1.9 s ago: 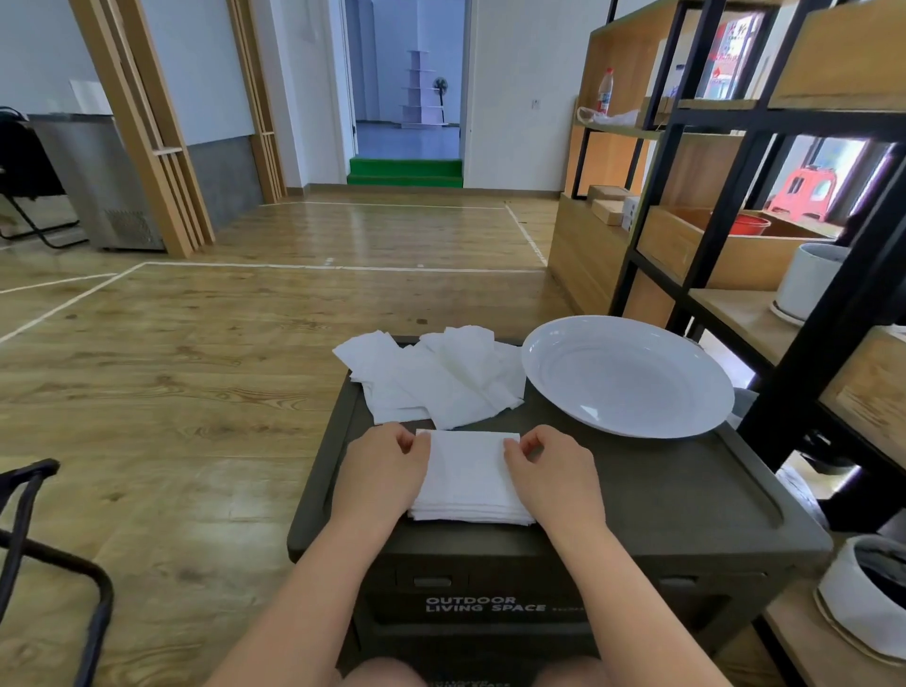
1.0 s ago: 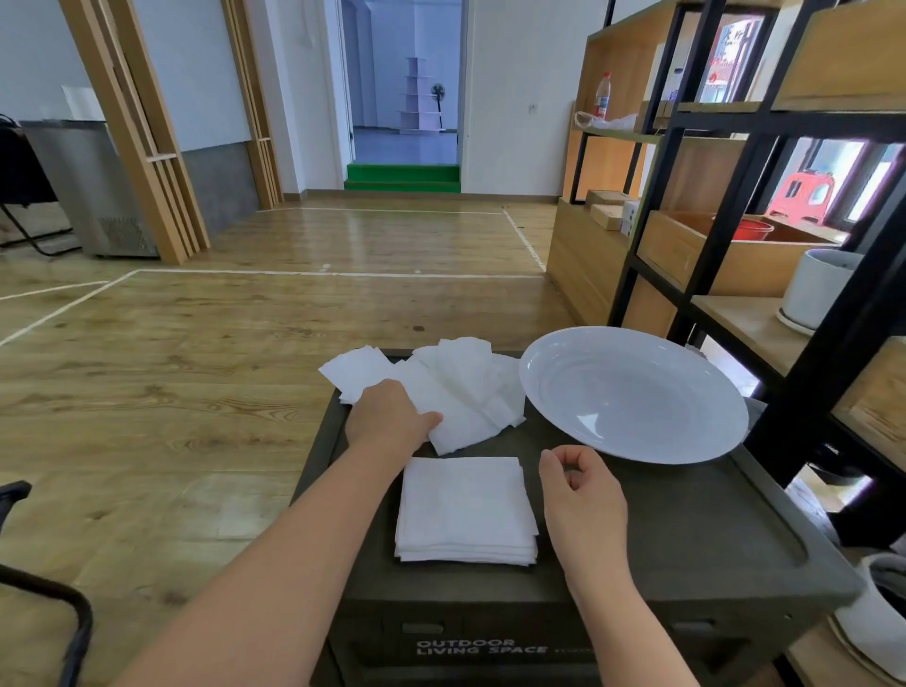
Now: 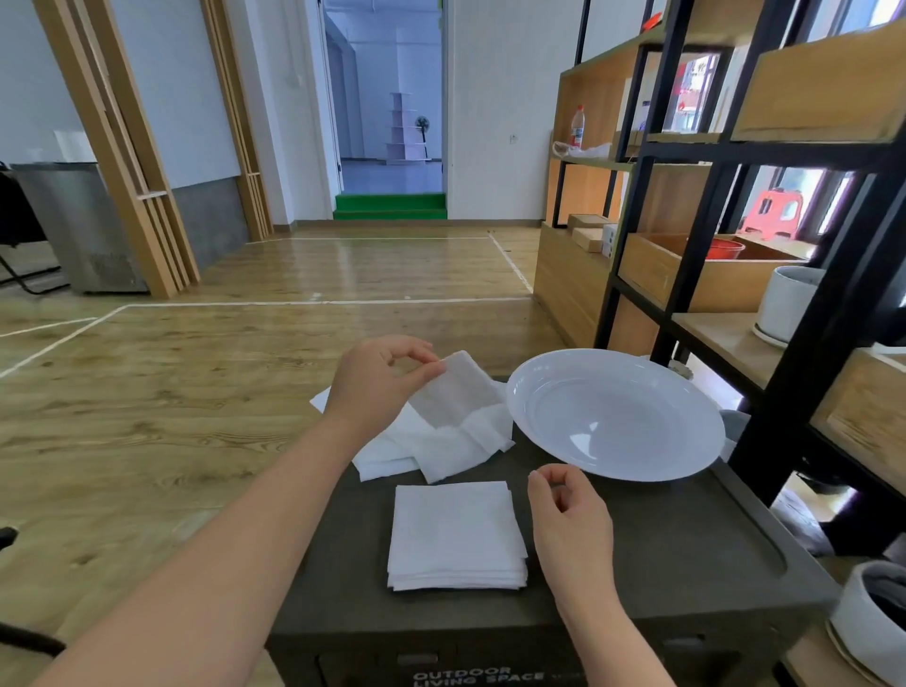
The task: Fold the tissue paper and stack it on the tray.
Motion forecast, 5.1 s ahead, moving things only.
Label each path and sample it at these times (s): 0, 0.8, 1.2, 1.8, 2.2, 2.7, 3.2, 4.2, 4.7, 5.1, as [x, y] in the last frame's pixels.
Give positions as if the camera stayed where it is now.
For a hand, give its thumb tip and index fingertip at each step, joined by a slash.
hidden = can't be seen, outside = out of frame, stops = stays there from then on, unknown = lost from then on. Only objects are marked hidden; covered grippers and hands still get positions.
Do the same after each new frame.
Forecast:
white tissue: [456, 390] [462, 483] [453, 517] [449, 531] [448, 537] [452, 532] [452, 532] hidden hidden hidden
white tissue: hidden hidden [449, 434] [449, 434] [449, 434] [449, 434] [454, 437] [480, 495] [471, 508] [472, 507]
left hand: [444, 359]/[443, 362] [430, 460]/[402, 490] [407, 481]/[394, 516] [411, 498]/[396, 499] [409, 501]/[384, 470] [426, 403]/[421, 397] [450, 397]/[440, 403] [464, 467]/[463, 458] [456, 445]/[457, 450] [446, 446]/[462, 479]
right hand: [532, 471]/[528, 480] [506, 441]/[499, 452] [499, 473]/[504, 492] [491, 494]/[493, 489] [489, 491]/[494, 485] [499, 494]/[498, 494] [505, 487]/[506, 490] [522, 469]/[526, 463] [511, 477]/[518, 475] [514, 474]/[501, 473]

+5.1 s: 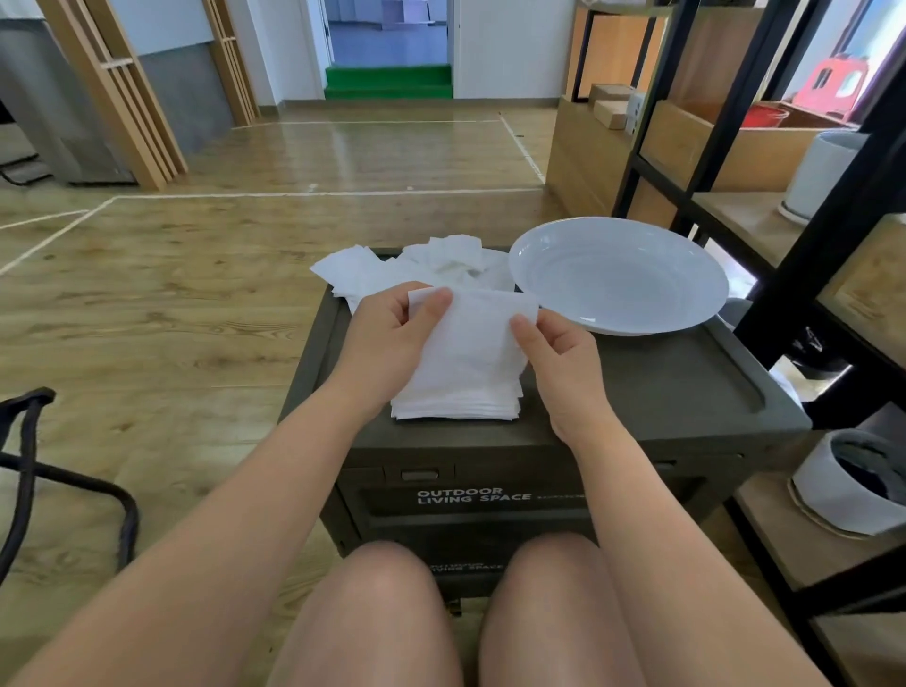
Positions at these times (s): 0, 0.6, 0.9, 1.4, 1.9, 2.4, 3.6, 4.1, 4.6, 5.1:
white tissue: [469, 340] [455, 351] [454, 360] [451, 367] [453, 369] [453, 369] hidden hidden hidden hidden
white tissue: hidden [430, 291] [430, 291] [430, 291] [430, 291] [445, 285] [449, 347] [446, 352] [461, 354] [461, 354]
left hand: [444, 285]/[459, 314] [406, 317]/[407, 346] [405, 327]/[405, 334] [403, 332]/[404, 346] [401, 322]/[397, 325] [435, 294]/[434, 300] [421, 318]/[404, 339] [424, 335]/[399, 341] [401, 309]/[392, 288] [389, 271]/[391, 271]
right hand: [511, 315]/[497, 312] [500, 329]/[520, 369] [501, 334]/[511, 370] [498, 341]/[525, 372] [503, 338]/[527, 358] [511, 332]/[525, 357] [491, 339]/[516, 372] [497, 360]/[497, 352] [498, 343]/[479, 333] [502, 333]/[491, 326]

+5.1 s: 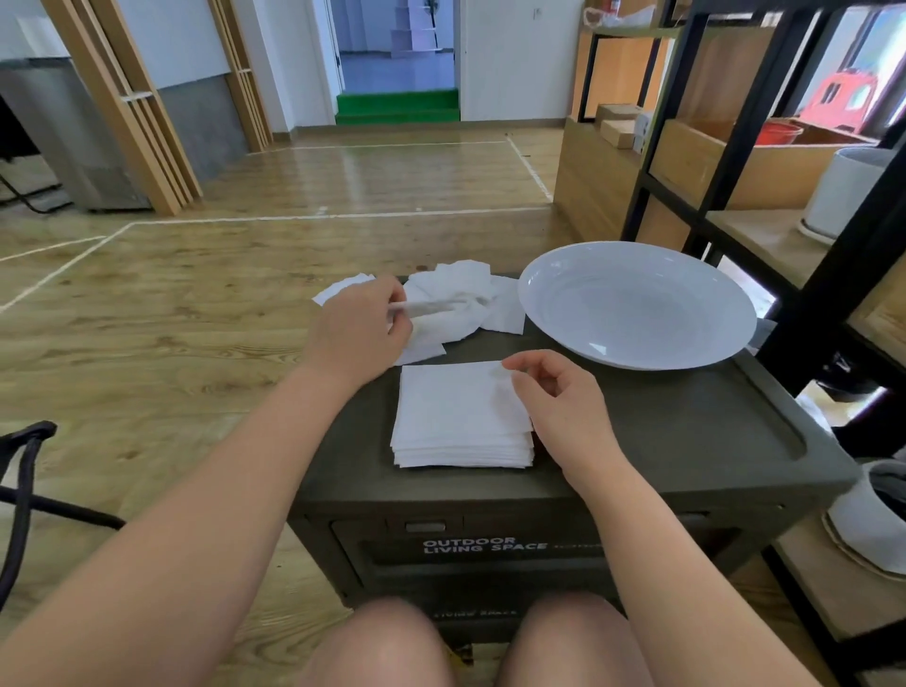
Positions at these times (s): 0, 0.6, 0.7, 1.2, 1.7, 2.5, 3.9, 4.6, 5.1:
white tissue: [428, 306] [451, 325] [455, 323] [502, 305] [443, 311] [444, 310] [459, 403] stops
white tissue: hidden hidden hidden [509, 358] [595, 346] [507, 339] [487, 333] [489, 308] [459, 297]
left hand: [393, 304]/[395, 305] [449, 282]/[465, 302] [451, 274]/[466, 295] [478, 271]/[499, 278] [440, 298]/[440, 292] [440, 307]/[442, 290] [409, 382]/[406, 383] [373, 348]/[380, 358] [465, 278]/[469, 257]
right hand: [513, 370]/[501, 364] [533, 341]/[502, 348] [527, 346]/[498, 352] [528, 354]/[522, 374] [591, 352]/[604, 327] [524, 316]/[517, 320] [509, 372]/[525, 378] [499, 278]/[506, 312] [467, 255]/[458, 278]

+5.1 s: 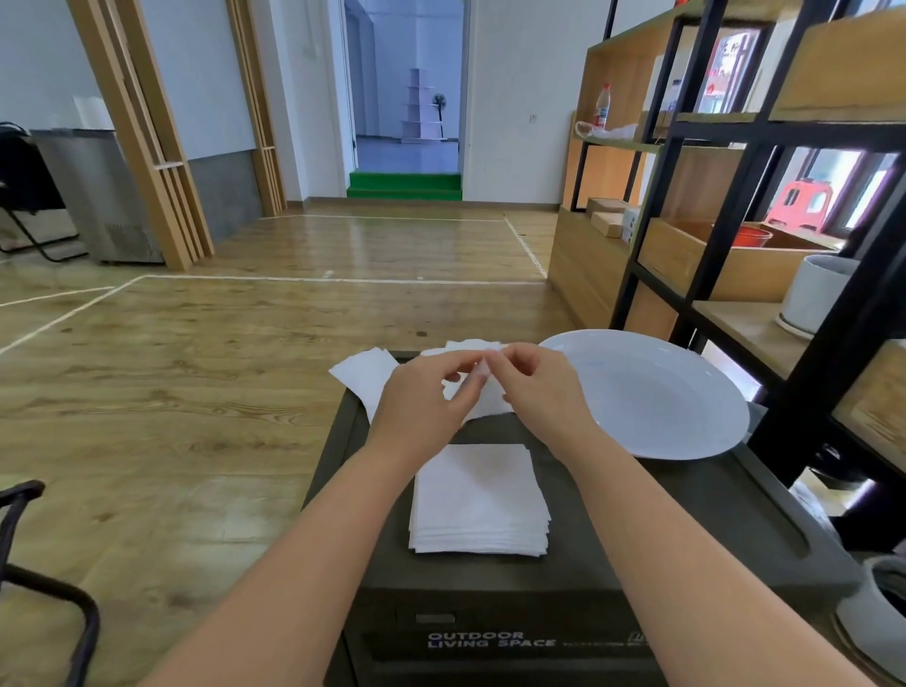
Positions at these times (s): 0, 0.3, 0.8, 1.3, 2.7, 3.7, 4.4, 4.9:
white tissue: [478, 385] [467, 394] [449, 369] [475, 400] [478, 489] stops
white tissue: hidden hidden hidden hidden [507, 417] [507, 417] [507, 417] [496, 390]
left hand: [486, 369]/[489, 349] [455, 360]/[476, 376] [389, 339]/[411, 359] [420, 378]/[438, 404] [424, 452]/[410, 507] [432, 459]/[408, 517] [433, 468]/[399, 490] [415, 421]/[413, 428]
right hand: [488, 347]/[478, 367] [456, 365]/[461, 367] [509, 365]/[504, 353] [509, 372]/[514, 408] [524, 460]/[524, 444] [533, 456]/[530, 448] [534, 416]/[543, 460] [511, 378]/[506, 376]

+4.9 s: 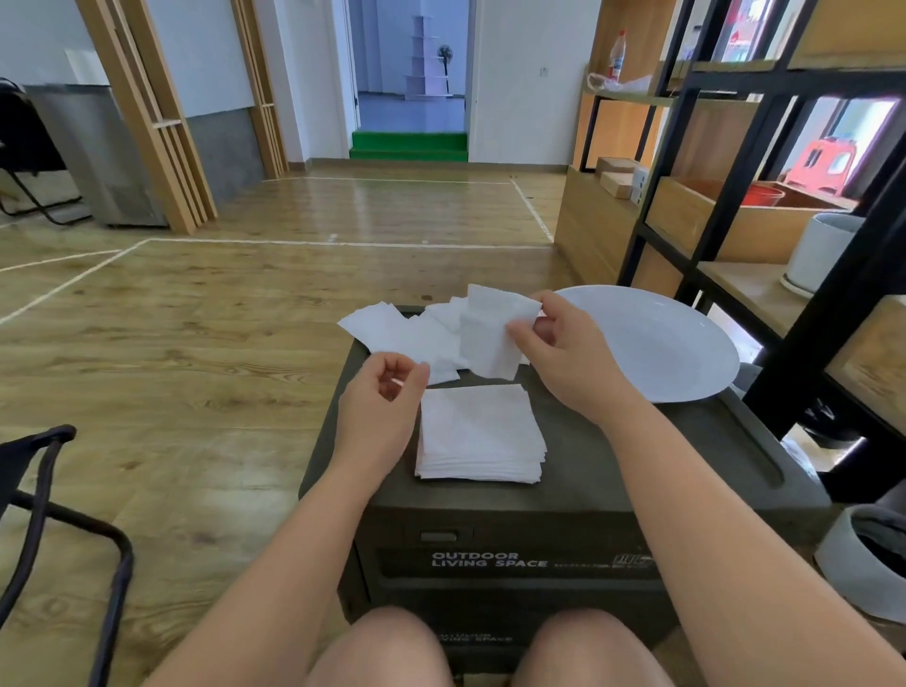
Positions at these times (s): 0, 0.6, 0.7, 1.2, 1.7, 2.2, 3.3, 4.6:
white tissue: [495, 331] [478, 391] [478, 399] [474, 427] [478, 421] [478, 421] hidden hidden
white tissue: hidden hidden hidden [411, 349] [426, 344] [501, 297] [496, 383] [472, 415]
left hand: [420, 360]/[417, 368] [416, 351]/[428, 359] [414, 361]/[427, 369] [417, 387]/[419, 397] [447, 358]/[438, 342] [453, 278]/[453, 282] [454, 353]/[445, 327] [420, 373]/[412, 357]
right hand: [510, 320]/[505, 319] [522, 366]/[514, 389] [520, 374]/[513, 392] [517, 398]/[525, 405] [536, 382]/[542, 397] [538, 340]/[538, 341] [516, 349]/[511, 364] [503, 388]/[526, 396]

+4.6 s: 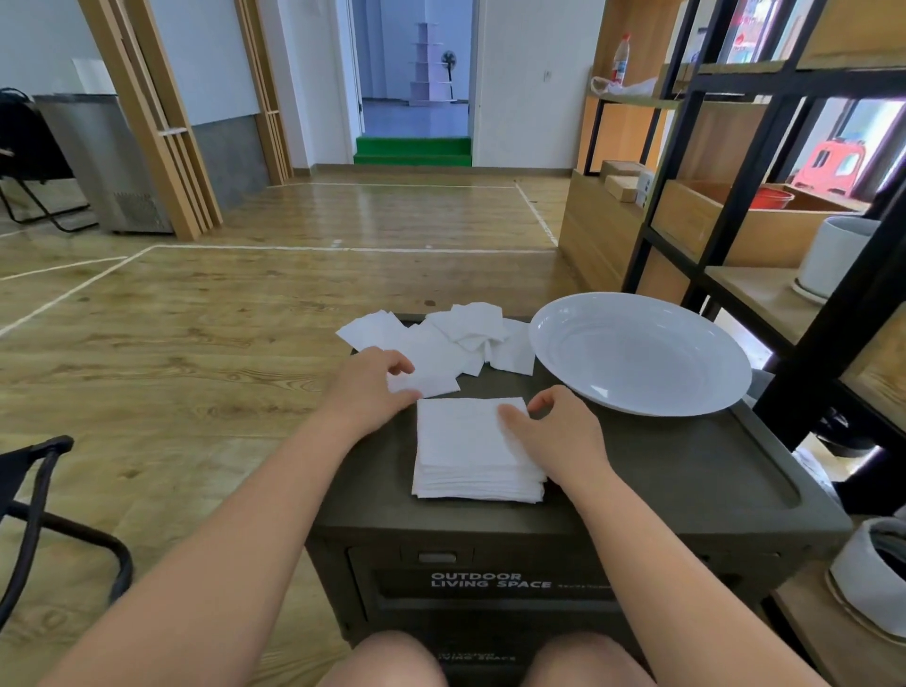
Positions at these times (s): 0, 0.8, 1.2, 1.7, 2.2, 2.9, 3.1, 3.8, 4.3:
white tissue: [423, 367] [487, 341] [481, 401] [472, 430] [472, 433] [472, 433] [472, 433] hidden hidden
white tissue: hidden hidden hidden [471, 323] [471, 323] [482, 321] [477, 331] [468, 388] [473, 424]
left hand: [418, 386]/[411, 368] [440, 341]/[458, 350] [419, 362]/[417, 405] [419, 392]/[410, 430] [425, 371]/[412, 382] [468, 311]/[470, 321] [459, 339]/[460, 347] [417, 363]/[416, 400] [429, 409]/[419, 393]
right hand: [505, 402]/[529, 410] [520, 330]/[504, 335] [519, 367]/[546, 406] [514, 396]/[530, 426] [511, 400]/[528, 418] [550, 366]/[546, 394] [553, 360]/[542, 382] [504, 369]/[511, 407] [513, 409]/[528, 425]

